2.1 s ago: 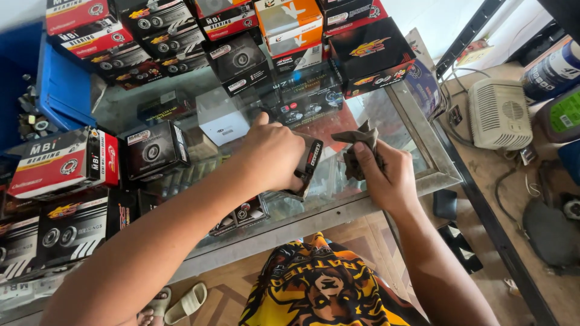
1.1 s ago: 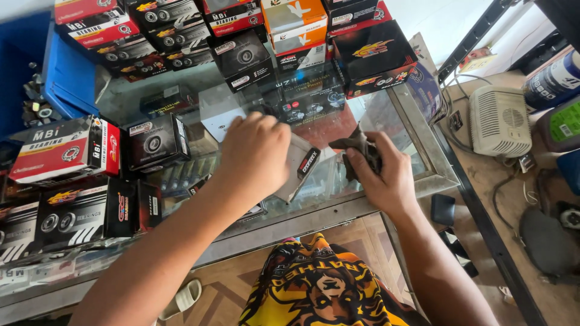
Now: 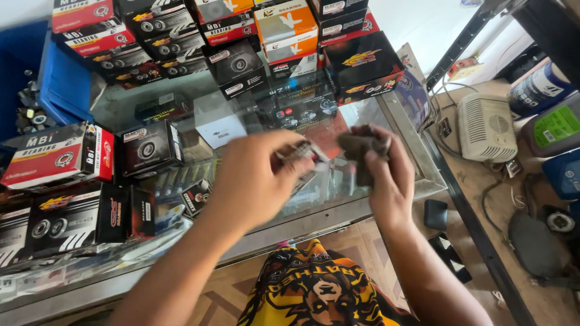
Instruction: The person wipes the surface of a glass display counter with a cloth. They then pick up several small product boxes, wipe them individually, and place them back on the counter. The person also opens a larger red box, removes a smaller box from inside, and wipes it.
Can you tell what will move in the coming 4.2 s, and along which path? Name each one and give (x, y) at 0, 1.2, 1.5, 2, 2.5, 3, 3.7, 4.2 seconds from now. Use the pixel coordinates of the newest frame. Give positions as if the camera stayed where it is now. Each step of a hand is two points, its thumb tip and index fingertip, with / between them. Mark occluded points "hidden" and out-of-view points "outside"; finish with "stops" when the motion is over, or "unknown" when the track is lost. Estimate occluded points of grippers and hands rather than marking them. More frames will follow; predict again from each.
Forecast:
dark grey cloth: (362, 152) (360, 163) (357, 165) (351, 169) (350, 169) (348, 172) (363, 177) (342, 205)
small black and red bearing box: (301, 158) hidden hidden (251, 169) stops
small black and red bearing box: hidden hidden hidden (194, 196) (191, 202) (193, 207) (245, 188) (308, 221)
left hand: (312, 167)/(308, 149) (244, 173)/(256, 150) (247, 170)/(254, 142) (208, 208)/(203, 161) (206, 221)/(199, 188) (182, 235)/(208, 189) (264, 202)/(236, 152) (324, 235)/(310, 187)
right hand: (368, 153)/(361, 127) (346, 156)/(356, 167) (345, 160)/(352, 165) (341, 167)/(347, 166) (339, 167)/(345, 166) (339, 167)/(342, 164) (360, 208)/(334, 160) (312, 217)/(309, 187)

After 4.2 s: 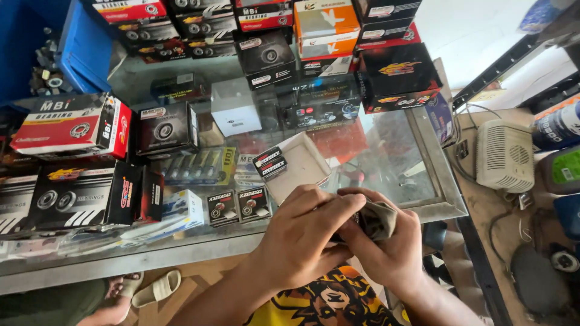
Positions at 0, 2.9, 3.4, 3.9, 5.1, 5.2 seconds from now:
dark grey cloth: (378, 219) (351, 150) (294, 180) (291, 179) (277, 147) (301, 141)
small black and red bearing box: (343, 231) (254, 158) stops
small black and red bearing box: hidden hidden (263, 154) hidden (233, 118) (250, 121)
left hand: (357, 248)/(360, 199) (243, 258)/(254, 232) (257, 191)/(228, 135) (252, 212)/(248, 174) (242, 145)/(230, 125) (248, 144)/(235, 107)
right hand: (343, 226)/(345, 195) (341, 173)/(334, 154) (286, 189)/(286, 161) (305, 192)/(284, 169) (272, 171)/(281, 151) (299, 160)/(302, 134)

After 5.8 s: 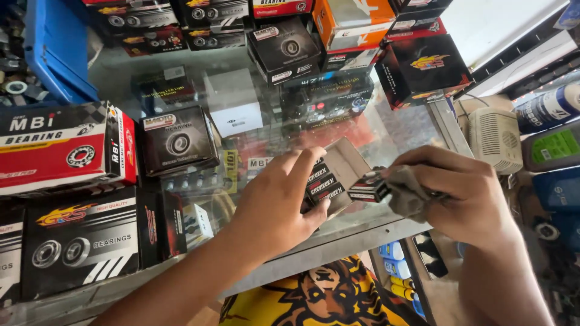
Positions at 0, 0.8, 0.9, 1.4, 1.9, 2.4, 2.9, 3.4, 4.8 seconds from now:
dark grey cloth: (407, 192) (362, 208) (362, 215) (410, 203) (422, 138) (286, 220) (380, 173) (393, 161) (393, 161)
small black and red bearing box: (367, 189) (329, 199) (328, 201) stops
small black box with flame logo: hidden hidden hidden (297, 228) (283, 226) (257, 202) (273, 207) (296, 177) (343, 150)
left hand: (324, 203)/(320, 151) (326, 212)/(314, 169) (324, 230)/(316, 171) (317, 243)/(304, 169) (290, 242)/(288, 198) (290, 251)/(247, 215) (284, 231)/(246, 209) (309, 210)/(280, 178) (287, 247)/(279, 190)
right hand: (402, 199)/(390, 177) (383, 214)/(358, 196) (379, 224)/(352, 195) (431, 217)/(391, 181) (444, 153)/(442, 100) (291, 237)/(282, 169) (402, 166)/(399, 183) (327, 228)/(345, 179) (357, 169)/(361, 145)

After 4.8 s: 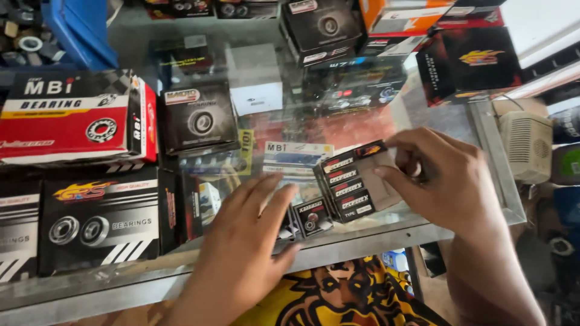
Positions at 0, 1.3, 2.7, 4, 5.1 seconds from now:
open cardboard tray box: (362, 181) (362, 181) (362, 181) (364, 184) (278, 177)
small black and red bearing box: (338, 164) (338, 164) (338, 164) (338, 164) (268, 145)
small black and red bearing box: (343, 177) (343, 177) (343, 177) (343, 177) (260, 159)
small black and red bearing box: (348, 189) (348, 189) (348, 189) (348, 189) (258, 171)
small black and red bearing box: (353, 203) (353, 203) (353, 203) (353, 203) (250, 186)
small black box with flame logo: (370, 150) (371, 154) (371, 154) (371, 154) (299, 157)
small black and red bearing box: (286, 226) (285, 214) (378, 164) (375, 165) (297, 169)
small black and red bearing box: hidden hidden (382, 183) (380, 177) (293, 185)
small black and red bearing box: (314, 218) (314, 218) (313, 221) (385, 196) (290, 203)
left hand: (297, 246)/(296, 186) (292, 237)/(271, 196) (318, 238)/(326, 178) (321, 227)/(333, 202) (292, 266)/(289, 264)
right hand: (381, 172)/(389, 146) (384, 184)/(365, 167) (395, 192)/(382, 175) (413, 198)/(400, 183) (310, 227)/(310, 158)

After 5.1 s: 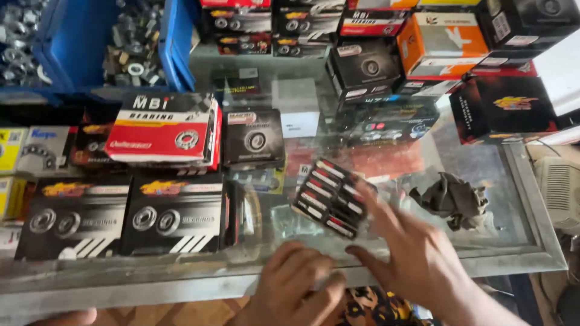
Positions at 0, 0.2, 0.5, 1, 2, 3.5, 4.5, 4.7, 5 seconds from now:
dark grey cloth: (451, 201) (451, 201) (451, 201) (451, 201) (531, 184) (510, 204) (514, 202) (510, 203) (506, 205)
open cardboard tray box: (333, 199) (325, 193) (308, 202) (279, 221) hidden (296, 211) stops
small black and red bearing box: (330, 170) (315, 165) (293, 176) (266, 196) hidden (259, 188) stops
small black and red bearing box: (324, 181) (310, 175) (291, 187) (266, 208) hidden (260, 200) stops
small black and red bearing box: (318, 191) (306, 186) (288, 199) (266, 222) hidden (260, 214) stops
small black and red bearing box: (312, 203) (301, 198) (285, 212) (266, 237) hidden (261, 229) stops
small black box with flame logo: (354, 184) (343, 180) hidden hidden hidden (293, 186) stops
small black and red bearing box: (351, 195) (340, 190) hidden hidden hidden (295, 196) stops
small black and red bearing box: (346, 208) (337, 201) hidden hidden hidden (297, 211) stops
small black and red bearing box: (341, 225) (334, 212) (319, 221) hidden hidden (306, 226) stops
black Makoto bearing carton: (365, 70) (365, 70) (365, 70) (365, 70) (395, 63) (435, 181) (464, 189) (457, 191) (459, 187)
left hand: (342, 283)/(341, 279) (317, 279)/(314, 276) (329, 283)/(323, 280) (297, 270)/(293, 269) (427, 85)/(443, 28) (449, 214)/(463, 151) (475, 169)/(473, 154) (454, 124)/(480, 106) (452, 186)/(441, 187)
right hand: (357, 251)/(365, 186) (348, 242)/(344, 157) (334, 248)/(309, 167) (322, 246)/(294, 196) (519, 194)/(512, 171) (503, 211)/(510, 182) (500, 222)/(495, 207) (494, 228)/(495, 209) (482, 227)/(487, 203)

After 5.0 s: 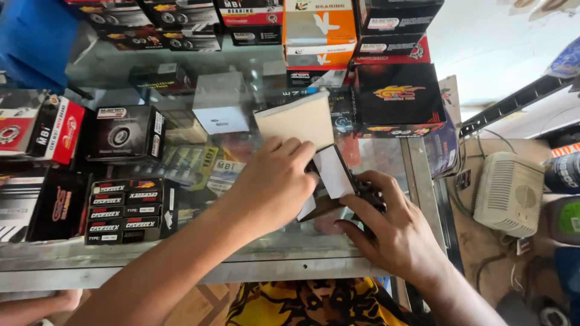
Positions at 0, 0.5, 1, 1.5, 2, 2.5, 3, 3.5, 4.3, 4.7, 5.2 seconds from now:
dark grey cloth: (368, 199) (364, 213) (362, 209) (365, 208) (361, 215) (369, 216) (378, 142) (455, 113) (345, 199) (337, 174) (401, 172)
black Makoto bearing carton: (317, 181) (312, 173) (320, 159) (324, 154) (315, 160) (254, 130) stops
small black Makoto box: hidden (324, 163) (324, 163) (323, 160) (322, 156) (314, 117) (362, 136) (401, 151) (331, 221) (325, 223) (325, 223)
small black Makoto box: hidden (294, 176) hidden hidden hidden (293, 132) (313, 155) (333, 178) (296, 162) (312, 163) (334, 182)
left hand: (305, 181)/(299, 182) (278, 175)/(267, 180) (293, 168)/(301, 150) (306, 167)/(306, 167) (300, 177)/(298, 153) (305, 155)/(297, 101) (351, 199)/(354, 140) (317, 167)/(322, 127) (283, 133)/(323, 130) (329, 170)/(339, 161) (348, 195)/(343, 182)
right hand: (343, 224)/(345, 198) (349, 223)/(354, 176) (350, 224)/(358, 167) (340, 223)/(354, 168) (336, 229)/(347, 172) (376, 252)/(359, 209) (357, 168)/(395, 106) (415, 118)/(428, 97) (365, 211)/(329, 187) (352, 202)/(334, 131) (390, 161)/(385, 182)

